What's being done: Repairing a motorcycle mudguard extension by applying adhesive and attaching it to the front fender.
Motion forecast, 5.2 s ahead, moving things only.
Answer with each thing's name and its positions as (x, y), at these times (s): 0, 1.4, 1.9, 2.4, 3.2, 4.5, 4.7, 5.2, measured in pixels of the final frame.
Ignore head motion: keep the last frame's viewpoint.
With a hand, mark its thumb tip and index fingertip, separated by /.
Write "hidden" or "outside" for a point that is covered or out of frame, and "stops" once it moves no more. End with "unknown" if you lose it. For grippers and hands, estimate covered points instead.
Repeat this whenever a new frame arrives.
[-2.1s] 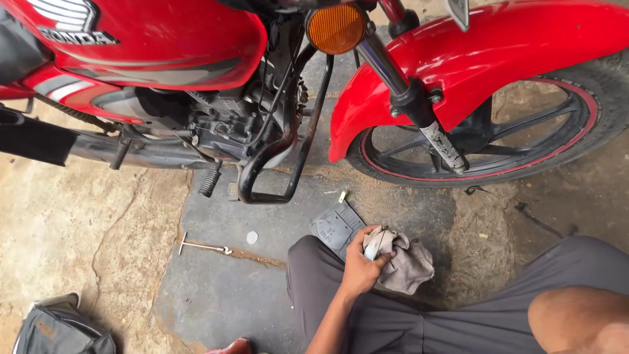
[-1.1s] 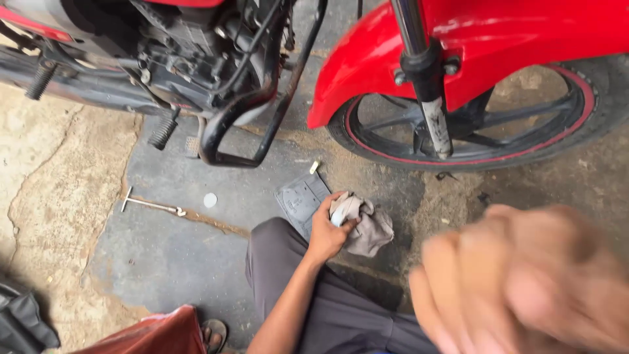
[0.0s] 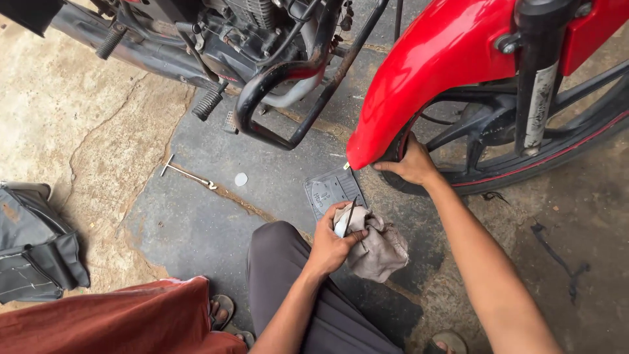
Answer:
grey-beige cloth rag: (375, 249) (320, 313) (374, 295) (380, 283) stops
small white glue bottle: (342, 226) (288, 276) (307, 230) (343, 223) (382, 234) (525, 313) hidden hidden
thin hacksaw blade: (350, 218) (279, 294) (319, 239) (361, 238) (496, 272) (496, 272) (513, 278) (446, 234)
motorcycle front wheel with red fender: (511, 98) (480, 156) stops
left hand: (368, 231)/(353, 205) (305, 296)/(289, 264) (327, 241)/(330, 230) (367, 226)/(369, 220) (411, 252)/(414, 229) (348, 125)/(335, 98) (374, 139)/(367, 108) (349, 151)/(337, 127)
right hand: (378, 170)/(398, 124) (325, 268)/(291, 258) (369, 262)/(371, 252) (362, 251)/(361, 249) (379, 251)/(383, 240) (474, 291)/(484, 296) (451, 246)/(460, 243) (399, 233)/(399, 226)

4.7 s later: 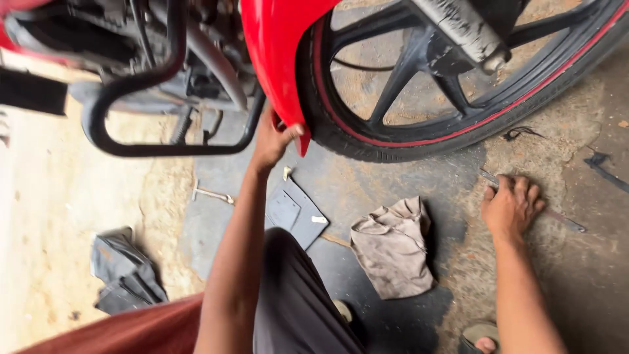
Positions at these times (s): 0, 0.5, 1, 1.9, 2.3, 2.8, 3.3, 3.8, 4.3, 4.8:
grey-beige cloth rag: (392, 248) (392, 248) (392, 248) (392, 248) (392, 248) (422, 252) (364, 164) (390, 172) (379, 175) (398, 179)
thin hacksaw blade: (533, 202) (416, 183) (349, 169) (337, 181) (334, 188) (418, 230) stops
left hand: (297, 126)/(290, 98) (287, 148)/(278, 130) (312, 165)/(312, 146) (311, 172)/(308, 153) (313, 163)/(307, 143) (324, 146)/(311, 132) (323, 153)/(314, 139) (323, 156)/(316, 132) (317, 161)/(316, 138) (318, 165)/(314, 137)
right hand: (491, 186)/(501, 178) (397, 200)/(397, 194) (343, 194)/(335, 181) (333, 194)/(325, 187) (337, 210)/(330, 193) (414, 235)/(427, 233) (325, 185)/(321, 180) (329, 183)/(324, 176) (342, 192)/(335, 184) (331, 199)/(324, 195)

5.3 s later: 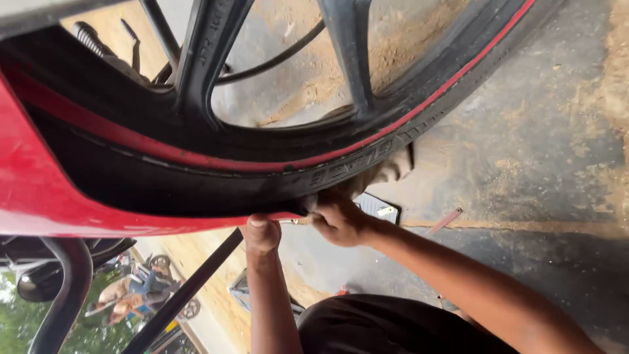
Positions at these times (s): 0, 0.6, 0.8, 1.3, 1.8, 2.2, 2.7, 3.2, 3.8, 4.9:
grey-beige cloth rag: (369, 179) (348, 207) (342, 229) (350, 220) (384, 200) (340, 220) (343, 241) (412, 242) (415, 216) (329, 249)
left hand: (256, 224)/(252, 174) (265, 231)/(257, 183) (267, 230)/(263, 187) (271, 226)/(267, 181) (251, 239)/(242, 188) (247, 245)/(247, 198) (243, 247)/(232, 202) (253, 202)/(241, 167) (265, 199)/(269, 154) (262, 235)/(235, 170)
right hand: (313, 215)/(304, 211) (336, 238)/(328, 232) (335, 241)/(318, 230) (332, 241)/(315, 222) (301, 219)/(293, 211) (321, 251)/(304, 245) (342, 246)/(336, 238) (432, 253)/(448, 260) (355, 243)/(353, 235) (346, 233)/(342, 217)

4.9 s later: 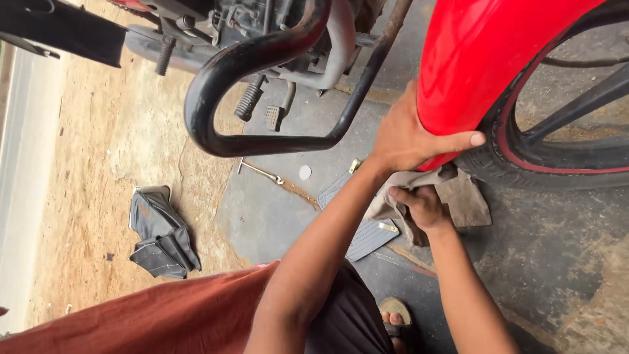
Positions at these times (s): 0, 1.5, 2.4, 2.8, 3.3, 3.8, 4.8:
grey-beige cloth rag: (432, 199) (432, 173) (408, 201) (409, 260) (431, 215) (444, 189) (537, 192)
left hand: (475, 148)/(434, 84) (394, 130)/(387, 130) (386, 124)/(387, 122) (364, 136)/(390, 137) (443, 174)/(454, 185) (515, 154)/(472, 87) (548, 167)/(522, 91)
right hand: (400, 199)/(394, 186) (419, 169)/(421, 158) (387, 205)/(402, 202) (461, 207)/(456, 174) (463, 248)/(458, 190) (481, 153)/(465, 141) (560, 131)/(506, 111)

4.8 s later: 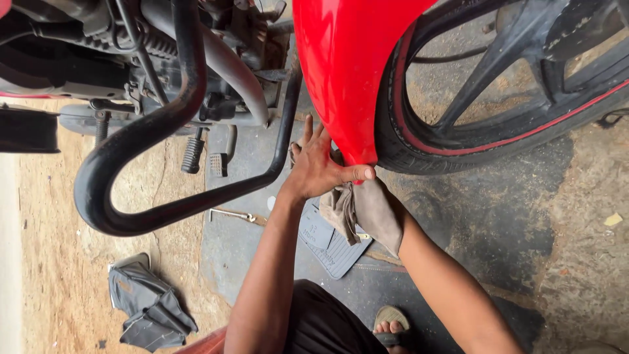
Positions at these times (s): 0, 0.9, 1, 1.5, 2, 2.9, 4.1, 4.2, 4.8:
grey-beige cloth rag: (362, 208) (418, 285) (396, 329) stops
thin hacksaw blade: (378, 267) (378, 267) (378, 267) (378, 267) (378, 267) (429, 291) (432, 207) (429, 202) (441, 220)
small grey rubber mudguard extension: (316, 229) (316, 229) (316, 229) (316, 229) (321, 235) (385, 231) (419, 228) (417, 225) (421, 221)
left hand: (374, 181)/(350, 114) (354, 203)/(336, 174) (353, 193)/(331, 150) (327, 265)/(321, 217) (318, 268)/(292, 233) (361, 276)/(343, 216) (414, 265)/(388, 217) stops
right hand: (375, 147)/(340, 134) (418, 270)/(436, 235) (474, 262)/(490, 228) (497, 249)/(510, 247) (380, 327)/(378, 321) (421, 303)/(416, 306) (422, 234)/(415, 215) (418, 227)/(411, 208) (430, 249)/(422, 228)

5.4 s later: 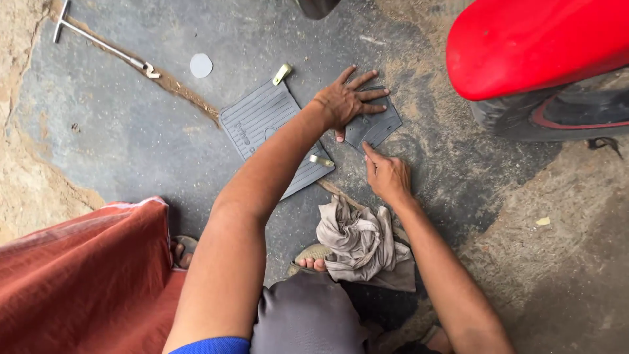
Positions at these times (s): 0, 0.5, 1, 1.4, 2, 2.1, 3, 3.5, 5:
thin hacksaw blade: (365, 148) (381, 160) (388, 156) (386, 162) (405, 141) (408, 141) (441, 142) (453, 140) (442, 120)
small grey rubber mudguard extension: (372, 123) (374, 133) (373, 129) (372, 127) (374, 123) (370, 126) (372, 127) (371, 129) (372, 142)
left hand: (336, 146)/(387, 111) (337, 153)/(386, 117) (340, 150)/(386, 111) (338, 148)/(383, 108) (336, 148)/(382, 111) (335, 144)/(382, 106) (335, 141)/(384, 106) (334, 146)/(380, 110) (368, 181)/(365, 124)
right hand: (367, 159)/(364, 143) (374, 175)/(370, 156) (378, 176)/(379, 159) (374, 172)/(374, 155) (376, 163)/(377, 144) (377, 156)/(380, 136) (384, 149)/(389, 128) (385, 154)/(393, 132) (389, 150)/(394, 130)

